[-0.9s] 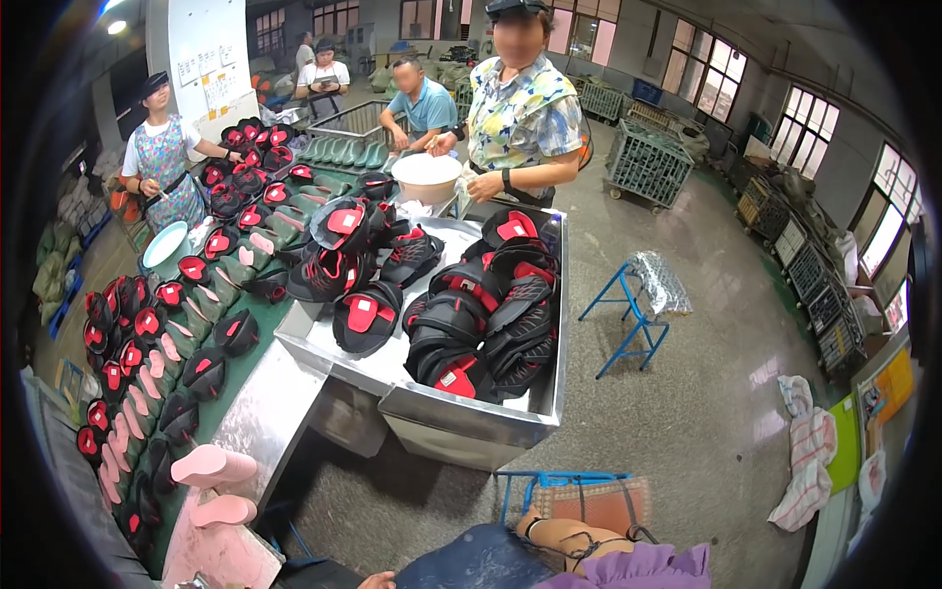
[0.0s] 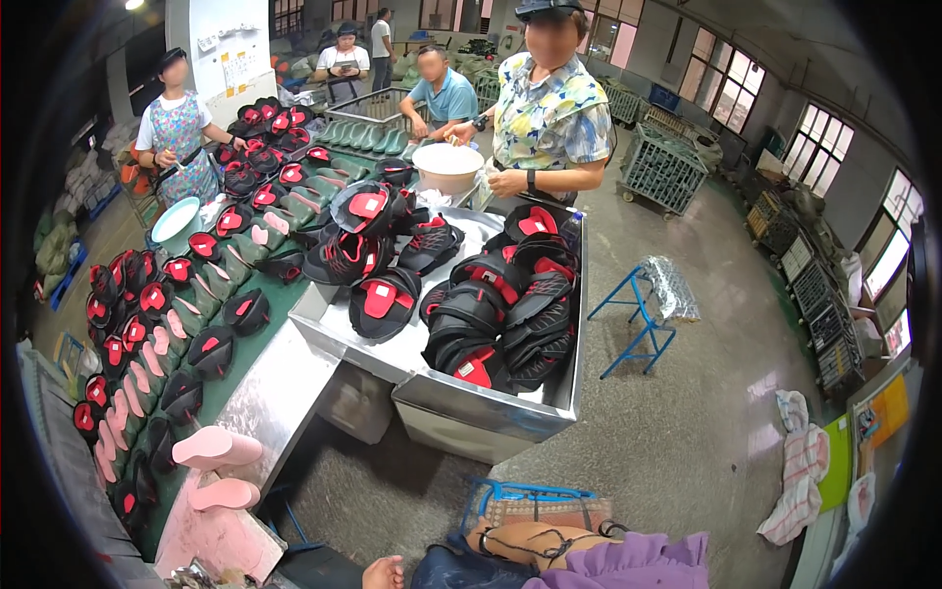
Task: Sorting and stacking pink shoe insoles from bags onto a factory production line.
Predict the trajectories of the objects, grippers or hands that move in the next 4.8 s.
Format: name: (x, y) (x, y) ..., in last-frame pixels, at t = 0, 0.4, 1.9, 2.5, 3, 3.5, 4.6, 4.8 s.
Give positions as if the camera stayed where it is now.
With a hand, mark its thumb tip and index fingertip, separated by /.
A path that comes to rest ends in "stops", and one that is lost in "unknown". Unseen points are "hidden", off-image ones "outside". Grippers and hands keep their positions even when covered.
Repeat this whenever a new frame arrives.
blue metal stool with woven brown cushion: (542, 514) (449, 491) (379, 452) (379, 485) (375, 490) (349, 489) (358, 500) (361, 485)
left hand: (391, 564)/(401, 559) (371, 552)/(380, 549) (355, 517)/(363, 522) (333, 504)/(343, 505) (324, 497)/(334, 490) (315, 496)/(337, 491) (331, 519)/(338, 520) (341, 477)/(336, 480)
right hand: (424, 519)/(425, 516) (349, 507)/(351, 504) (423, 472)/(433, 480) (443, 472)/(454, 465) (319, 446)/(322, 442) (318, 459)/(339, 459) (329, 456)/(346, 463) (336, 448)/(340, 446)

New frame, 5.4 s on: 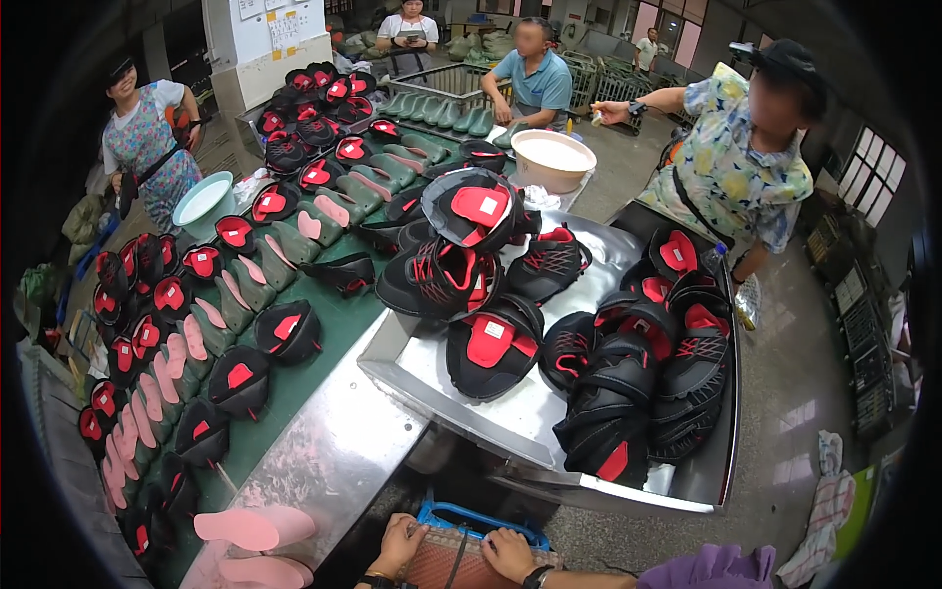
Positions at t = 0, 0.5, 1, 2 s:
left hand: (427, 529)/(416, 525) (431, 530)/(430, 515) (433, 527)/(432, 518) (436, 519)/(435, 503)
right hand: (484, 542)/(491, 539) (478, 532)/(490, 541) (499, 495)/(497, 516) (497, 507)/(502, 511)

